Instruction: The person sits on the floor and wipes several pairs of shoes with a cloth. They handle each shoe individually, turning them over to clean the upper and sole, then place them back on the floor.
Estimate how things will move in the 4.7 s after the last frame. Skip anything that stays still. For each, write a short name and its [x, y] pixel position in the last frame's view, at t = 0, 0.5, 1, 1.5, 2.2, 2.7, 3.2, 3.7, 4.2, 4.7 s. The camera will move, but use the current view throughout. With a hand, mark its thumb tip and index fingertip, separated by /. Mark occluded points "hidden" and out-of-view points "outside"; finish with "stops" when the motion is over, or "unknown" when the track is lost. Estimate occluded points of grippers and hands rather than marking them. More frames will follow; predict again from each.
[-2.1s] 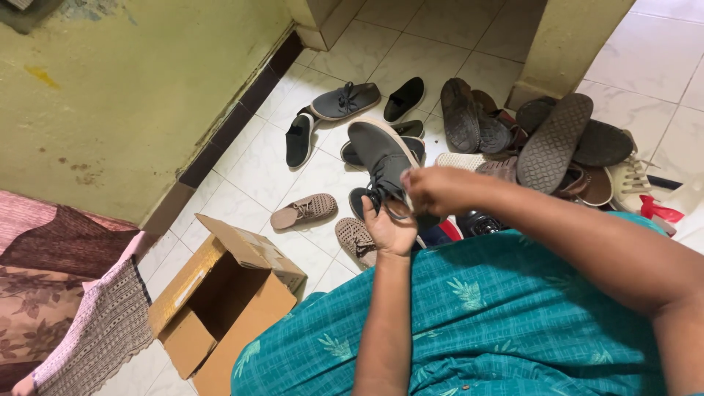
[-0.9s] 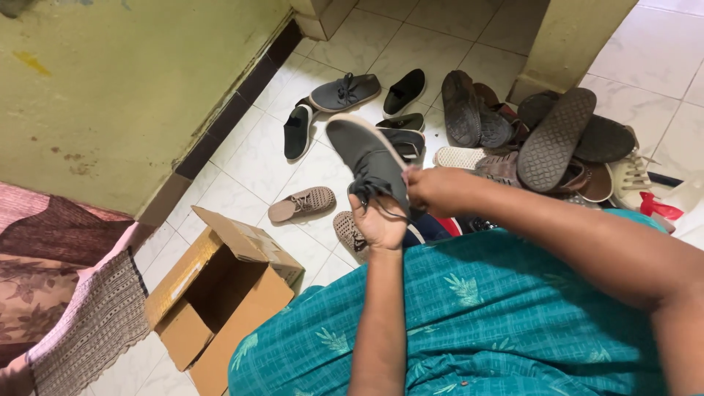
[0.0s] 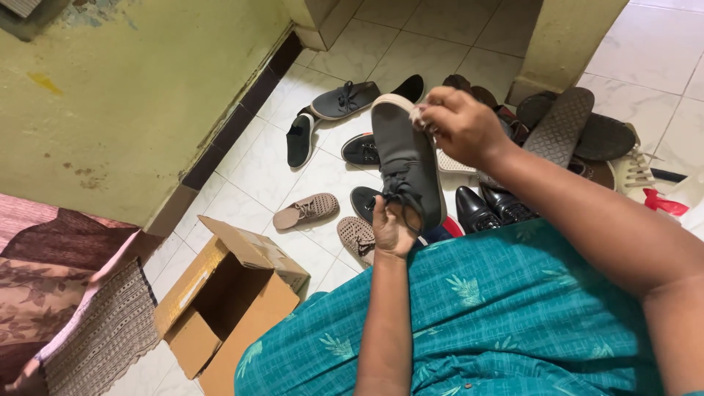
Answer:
gray lace-up sneaker: [407, 161] [414, 156] [419, 159] [378, 196] [368, 201] [389, 195] [395, 190] [395, 194] [433, 151] [444, 148]
pink and beige cloth: [421, 118] [424, 116] [428, 109] [385, 182] [371, 192] [390, 164] [419, 151] [421, 182] [465, 135] [480, 132]
left hand: [376, 198]/[400, 186] [413, 201]/[418, 185] [408, 192]/[421, 186] [408, 201]/[411, 200] [399, 207]/[399, 202] [412, 209]/[418, 200] [391, 210]/[396, 208] [408, 216]/[412, 215] [470, 253]/[526, 233] [484, 247]/[537, 232]
right hand: [429, 128]/[426, 116] [434, 128]/[422, 119] [437, 115]/[429, 105] [400, 193]/[384, 185] [398, 205]/[376, 194] [404, 180]/[386, 166] [431, 169]/[422, 154] [430, 200]/[426, 180] [476, 152]/[471, 137] [483, 131]/[486, 127]

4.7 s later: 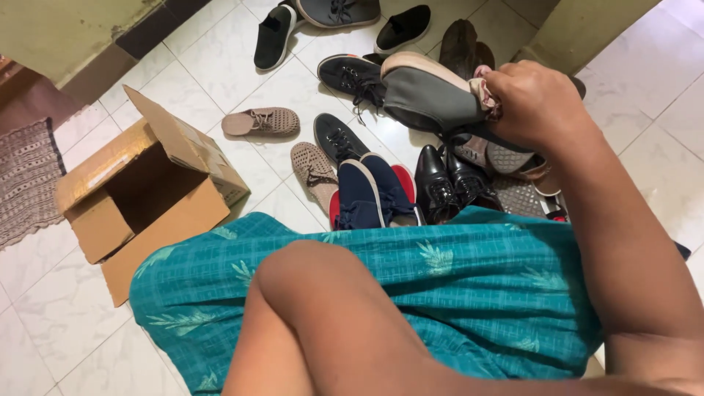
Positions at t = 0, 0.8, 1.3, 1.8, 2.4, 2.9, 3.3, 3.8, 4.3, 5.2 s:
gray lace-up sneaker: [440, 99] [444, 125] [439, 114] [445, 84] [378, 100] [387, 140] [396, 125] [385, 118] [357, 106] [348, 103]
pink and beige cloth: [484, 92] [495, 120] [484, 105] [490, 93] [412, 125] [392, 99] [451, 81] [452, 92] [428, 64] [435, 79]
left hand: [453, 212]/[515, 212] [413, 62]/[442, 59] [575, 132]/[605, 153] [412, 102]/[436, 132] [327, 70]/[358, 68] [385, 104]/[390, 120] [360, 135]/[370, 130] [327, 120]/[364, 102] [281, 106]/[326, 73] [259, 94]/[282, 79]
right hand: [487, 93]/[493, 89] [497, 126]/[494, 114] [493, 113]/[482, 90] [485, 115]/[491, 87] [396, 157]/[410, 107] [401, 130]/[398, 101] [452, 105]/[446, 84] [452, 101]/[448, 91] [426, 90]/[430, 64] [419, 117]/[429, 85]

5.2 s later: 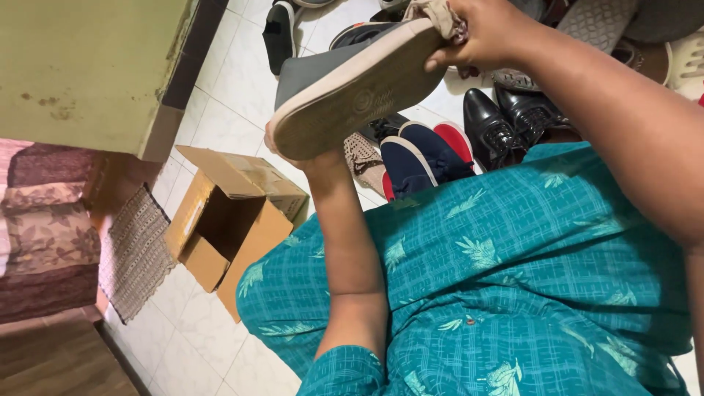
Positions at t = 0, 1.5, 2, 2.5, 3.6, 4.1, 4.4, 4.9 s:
gray lace-up sneaker: [354, 88] [374, 85] [476, 120] [460, 116] stops
gray lace-up sneaker: outside outside outside outside outside [318, 2] [307, 3] [324, 19]
pink and beige cloth: [435, 15] hidden hidden outside [442, 59] [433, 67] [449, 70] [453, 75]
left hand: [271, 119]/[285, 94] [369, 92]/[367, 85] [489, 171]/[492, 154] [417, 113]/[394, 76] [352, 19]/outside [364, 13]/outside outside [355, 18]/[349, 21]

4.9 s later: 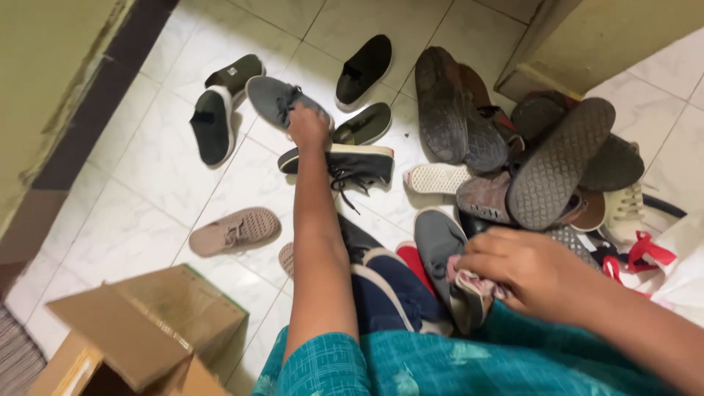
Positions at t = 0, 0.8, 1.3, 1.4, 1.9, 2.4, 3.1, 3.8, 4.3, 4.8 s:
gray lace-up sneaker: [285, 106] [417, 343] outside outside outside outside outside outside outside [481, 351]
pink and beige cloth: [474, 279] [450, 282] [511, 200] [467, 240] [507, 158] [605, 149] [568, 203] [561, 205] [567, 159] [495, 130]
left hand: [322, 111]/[314, 112] [343, 255]/[349, 245] [280, 384]/[291, 362] [289, 383]/[300, 363] outside [407, 278]/[390, 267] [317, 247]/[364, 210] [350, 240]/[376, 237] [373, 270]/[398, 297] [358, 262]/[404, 258]
right hand: [490, 284]/[454, 261] [447, 282]/[454, 275] [498, 206]/[506, 204] [457, 248]/[468, 248] [500, 146]/[489, 136] [566, 159]/[563, 118] [530, 211]/[536, 155] [528, 214]/[529, 161] [540, 172]/[536, 141] [482, 141]/[483, 131]

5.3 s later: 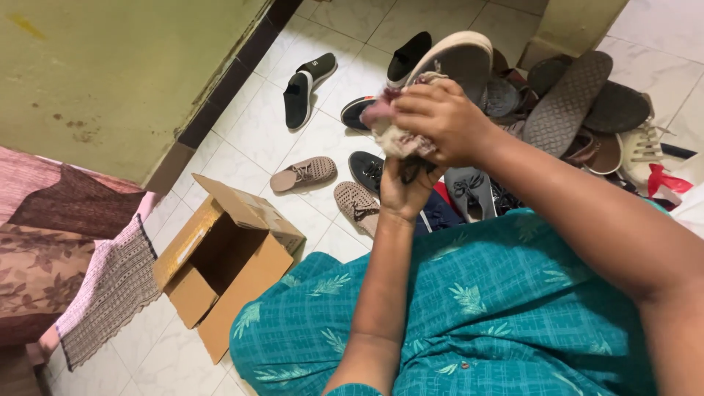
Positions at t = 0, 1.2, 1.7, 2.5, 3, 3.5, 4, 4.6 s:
gray lace-up sneaker: [445, 82] [398, 136] [326, 99] [352, 92] [357, 108] [346, 104] [327, 122] [337, 112]
pink and beige cloth: [396, 125] [402, 110] outside [411, 31] [356, 77] [351, 82] [348, 85] [409, 37]
left hand: [390, 145]/[416, 131] [374, 150]/[405, 131] [317, 108]/[338, 103] [326, 110]/[353, 98] [342, 110]/[359, 99] [322, 115]/[345, 103] [342, 122]/[349, 126] [342, 121]/[340, 116]
right hand: [415, 139]/[402, 118] [418, 108]/[397, 91] outside [419, 36]/[417, 21] [368, 89]/[360, 65] [369, 104]/[346, 85] [349, 109]/[344, 88] [410, 53]/[400, 34]

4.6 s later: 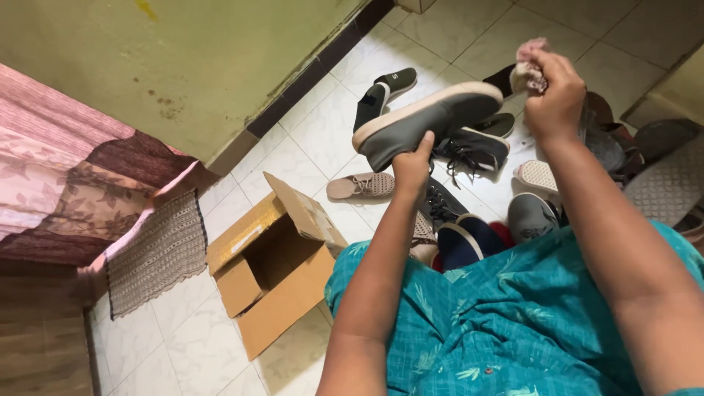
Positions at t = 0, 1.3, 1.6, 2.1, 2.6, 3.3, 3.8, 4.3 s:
gray lace-up sneaker: [427, 124] [453, 117] [448, 112] [457, 125] [458, 133] [448, 125] [455, 123] [433, 133]
pink and beige cloth: [529, 67] [527, 81] [520, 80] [521, 83] [548, 31] [493, 67] [552, 37] [476, 79]
left hand: [430, 135]/[428, 130] [422, 121]/[436, 129] [432, 123]/[421, 132] [430, 127]/[435, 150] [428, 126]/[443, 135] [428, 126]/[448, 129] [419, 133]/[434, 136] [419, 138]/[430, 142]
right hand: [525, 83]/[520, 62] [514, 74]/[517, 62] [512, 73]/[516, 62] [514, 79]/[515, 69] [552, 59]/[549, 30] [494, 89]/[497, 74] [532, 71]/[538, 42] [495, 92]/[491, 71]

